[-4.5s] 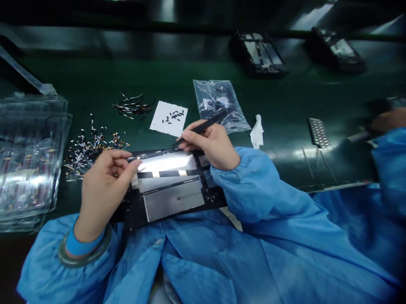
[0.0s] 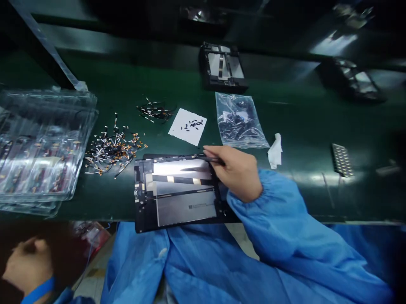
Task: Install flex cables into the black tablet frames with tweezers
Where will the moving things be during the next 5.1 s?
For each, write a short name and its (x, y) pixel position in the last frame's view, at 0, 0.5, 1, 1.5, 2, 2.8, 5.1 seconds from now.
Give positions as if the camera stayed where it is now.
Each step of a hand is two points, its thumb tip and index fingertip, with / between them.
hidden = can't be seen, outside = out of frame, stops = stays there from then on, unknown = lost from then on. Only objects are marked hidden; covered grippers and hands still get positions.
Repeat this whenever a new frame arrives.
black tweezers: (213, 158) (186, 176) (186, 175) (195, 180) (200, 181) (249, 179) (227, 172)
black tablet frame: (181, 193) (181, 192) (184, 192) (185, 191) (184, 193) (189, 188) hidden
right hand: (214, 156)/(202, 151) (196, 166)/(188, 158) (197, 164)/(188, 159) (207, 167)/(196, 164) (210, 167)/(200, 163) (237, 177)/(236, 172) (193, 166)/(194, 175)

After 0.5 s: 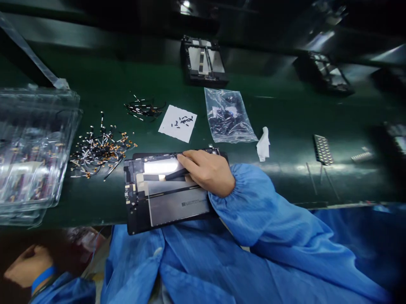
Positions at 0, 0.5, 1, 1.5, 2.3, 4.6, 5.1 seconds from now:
black tweezers: (178, 174) (177, 173) (187, 177) (191, 178) (239, 173) (215, 168) (221, 166)
black tablet frame: (173, 191) (175, 191) (176, 190) (176, 191) (181, 186) hidden hidden
right hand: (187, 164)/(179, 156) (187, 162)/(179, 157) (197, 164)/(187, 161) (201, 164)/(191, 160) (227, 172)/(227, 167) (182, 164)/(183, 173) (186, 164)/(186, 175)

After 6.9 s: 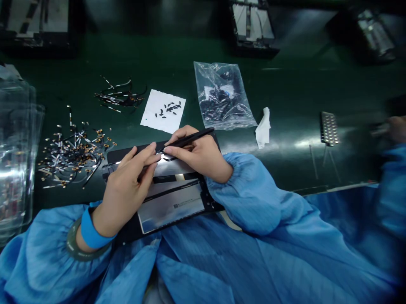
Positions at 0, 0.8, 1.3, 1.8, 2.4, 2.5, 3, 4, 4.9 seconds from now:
black tweezers: (189, 140) (200, 134) (185, 142) (178, 145) (179, 144) (179, 145) (180, 143) (197, 124) (286, 121)
thin black flex cable: (164, 157) (165, 157) (162, 160) (162, 161) (161, 161) (161, 161) (159, 162) (170, 156) (174, 156)
left hand: (155, 167)/(159, 142) (158, 168)/(155, 136) (165, 172)/(155, 140) (162, 165)/(151, 137) (159, 164)/(149, 135) (160, 164)/(149, 135) (159, 164)/(148, 134) (154, 173)/(163, 140) (154, 169)/(166, 145)
right hand: (163, 150)/(168, 147) (168, 145)/(179, 143) (167, 140)/(173, 150) (168, 139)/(173, 150) (165, 140)/(171, 150) (165, 140)/(172, 150) (166, 142)/(172, 150) (170, 127)/(183, 130) (246, 121)/(237, 123)

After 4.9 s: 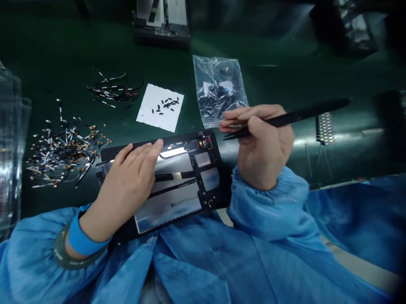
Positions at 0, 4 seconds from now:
left hand: (151, 167)/(163, 142) outside/(28, 97)

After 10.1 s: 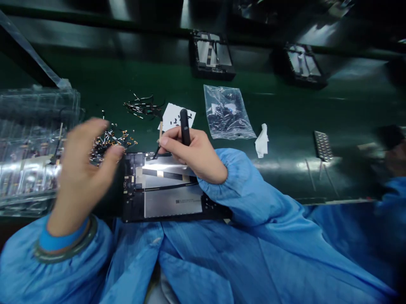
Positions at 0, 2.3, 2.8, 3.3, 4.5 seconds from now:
black tweezers: (185, 131) (196, 157) (175, 173) (174, 173) (190, 177)
thin black flex cable: (159, 142) (176, 154) (170, 154) (170, 154) (184, 156)
right hand: (155, 137)/(160, 144) (195, 149)/(187, 147) (181, 166)/(179, 157) (180, 165)/(180, 160) (199, 165)/(190, 160)

